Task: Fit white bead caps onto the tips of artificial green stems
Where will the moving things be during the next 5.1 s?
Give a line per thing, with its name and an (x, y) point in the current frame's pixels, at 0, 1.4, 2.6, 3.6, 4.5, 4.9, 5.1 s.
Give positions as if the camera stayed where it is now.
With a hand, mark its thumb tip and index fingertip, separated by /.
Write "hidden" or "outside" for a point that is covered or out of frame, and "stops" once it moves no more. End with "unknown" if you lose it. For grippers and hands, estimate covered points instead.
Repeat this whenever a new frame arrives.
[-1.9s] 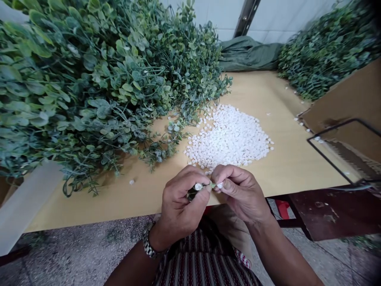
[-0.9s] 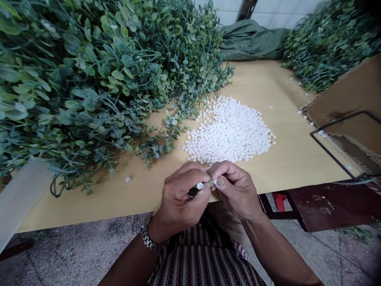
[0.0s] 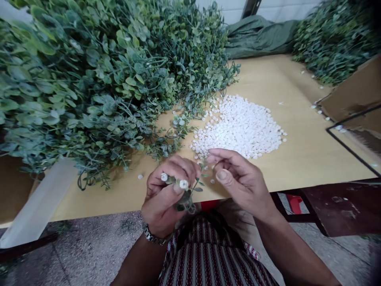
green artificial sprig: (186, 195) (176, 181) (212, 188) (213, 188) (238, 221) hidden hidden
white bead cap: (183, 184) (175, 180) (211, 187) (212, 187) hidden hidden hidden
left hand: (182, 184)/(188, 190) (187, 176)/(187, 176) (227, 187)/(234, 196) (222, 186)/(226, 196) (243, 222)/(243, 230) (218, 264)/(209, 267) (141, 199)/(152, 192)
right hand: (215, 173)/(210, 154) (215, 182)/(209, 185) (235, 184)/(236, 185) (228, 185)/(230, 185) (257, 177)/(250, 177) (226, 183)/(219, 179) (192, 162)/(186, 159)

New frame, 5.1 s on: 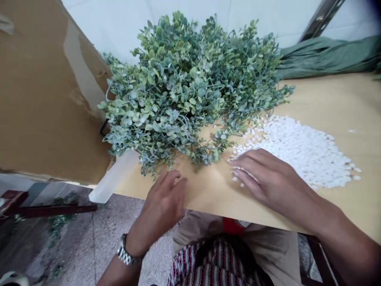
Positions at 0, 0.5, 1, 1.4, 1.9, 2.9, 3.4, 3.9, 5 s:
green artificial sprig: (211, 152) (214, 155) (232, 169) (251, 197) (245, 209) (247, 219) (229, 204) (243, 210) (257, 217)
white bead cap: hidden hidden hidden hidden hidden hidden hidden (261, 208) (271, 219)
left hand: (183, 194)/(192, 190) (181, 176)/(188, 168) (191, 173)/(205, 158) (255, 218)/(261, 201) (259, 219)/(249, 207) (251, 219)/(250, 221) (234, 201)/(235, 203) (250, 209)/(256, 214) (265, 218)/(273, 232)
right hand: (236, 173)/(229, 168) (215, 160)/(213, 159) (239, 172)/(229, 169) (252, 214)/(244, 220) (271, 243)/(256, 237) (262, 261)/(245, 248) (248, 180)/(244, 181) (262, 205)/(258, 207) (272, 216)/(268, 217)

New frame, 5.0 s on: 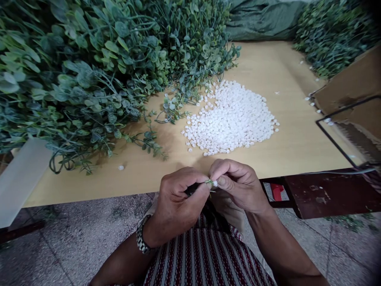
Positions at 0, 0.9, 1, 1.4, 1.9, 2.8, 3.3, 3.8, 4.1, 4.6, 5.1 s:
green artificial sprig: (205, 184) (206, 184) (206, 184) (208, 181) (186, 171) (198, 177) (198, 179) (201, 180) (201, 180) (200, 179) (199, 176)
white bead cap: (215, 184) (213, 182) (213, 182) (213, 179) (194, 167) (203, 171) (205, 175) (208, 177) (208, 178) (206, 176) (206, 174)
white bead cap: hidden hidden hidden hidden hidden (214, 178) (214, 181) (213, 185) (212, 187) (211, 186) (210, 182)
left hand: (210, 184)/(216, 195) (208, 183)/(213, 194) (208, 183)/(213, 193) (211, 180)/(215, 188) (197, 173)/(197, 177) (206, 178)/(205, 183) (204, 182)/(205, 189) (208, 182)/(207, 191) (206, 184)/(207, 192) (205, 182)/(207, 190) (207, 179)/(206, 188)
right hand: (215, 180)/(213, 182) (213, 180)/(214, 181) (213, 180)/(213, 181) (211, 179)/(214, 181) (207, 151)/(205, 155) (215, 174)/(213, 176) (213, 180)/(212, 180) (214, 185)/(213, 185) (212, 187)/(213, 188) (208, 184)/(214, 182) (210, 180)/(214, 182)

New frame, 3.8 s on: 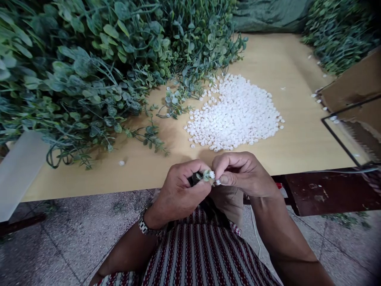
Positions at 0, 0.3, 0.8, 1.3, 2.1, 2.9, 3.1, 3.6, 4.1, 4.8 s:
green artificial sprig: (205, 176) (205, 177) (204, 176) (203, 173) (204, 170) (209, 171) (213, 173) (219, 178) (218, 178) (214, 176)
white bead cap: (212, 174) (212, 175) (210, 172) (209, 171) (204, 163) (217, 169) (220, 172) hidden hidden hidden
white bead cap: (218, 182) (217, 184) (215, 183) (214, 179) (216, 169) (220, 173) hidden hidden hidden hidden
white bead cap: hidden hidden hidden hidden hidden (221, 162) (224, 167) (225, 173) (224, 175) (216, 173)
left hand: (211, 179)/(211, 188) (209, 181)/(211, 189) (208, 179)/(210, 187) (210, 176)/(209, 185) (206, 167)/(204, 172) (212, 172)/(219, 174) (214, 172)/(222, 181) (216, 175)/(222, 189) (216, 175)/(220, 192) (210, 171)/(213, 185)
right hand: (218, 182)/(217, 182) (217, 184)/(217, 185) (213, 182)/(218, 179) (215, 177)/(218, 179) (223, 152)/(219, 154) (222, 159)/(223, 164) (224, 163)/(224, 168) (225, 170)/(223, 174) (224, 171)/(223, 175) (215, 168)/(218, 173)

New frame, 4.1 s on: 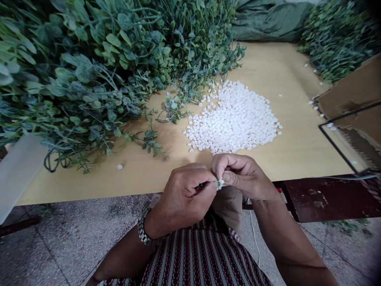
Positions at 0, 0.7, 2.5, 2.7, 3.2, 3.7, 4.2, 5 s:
green artificial sprig: (149, 141) (149, 141) (149, 141) (149, 141) (160, 146) (177, 155) (171, 171) (194, 168)
white bead cap: (221, 181) (213, 178) hidden hidden hidden hidden hidden hidden
left hand: (214, 181)/(217, 198) (208, 177)/(211, 191) unknown
right hand: (221, 177)/(220, 181) (213, 174)/(216, 179) (226, 159)/(222, 159) (218, 160)/(215, 160) (213, 162)/(208, 162) (198, 171)/(191, 154) (205, 178)/(203, 174) (206, 179)/(207, 170)

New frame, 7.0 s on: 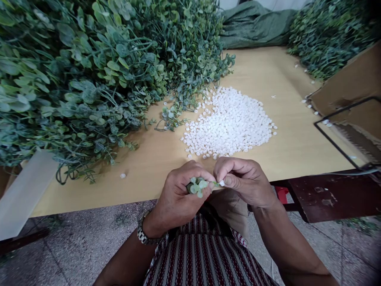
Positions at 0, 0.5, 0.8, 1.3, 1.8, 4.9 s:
green artificial sprig: (201, 186) (202, 189) (203, 192) (206, 189) (205, 186) (221, 167)
left hand: (210, 184)/(218, 189) (213, 186)/(219, 194) (211, 188)/(217, 197) (210, 186)/(215, 196) (212, 182)/(214, 192) (220, 162)/(214, 164)
right hand: (221, 181)/(219, 184) (220, 183)/(219, 186) (219, 186)/(218, 189) (218, 184)/(219, 188) (218, 182)/(219, 186) (259, 155)/(254, 157)

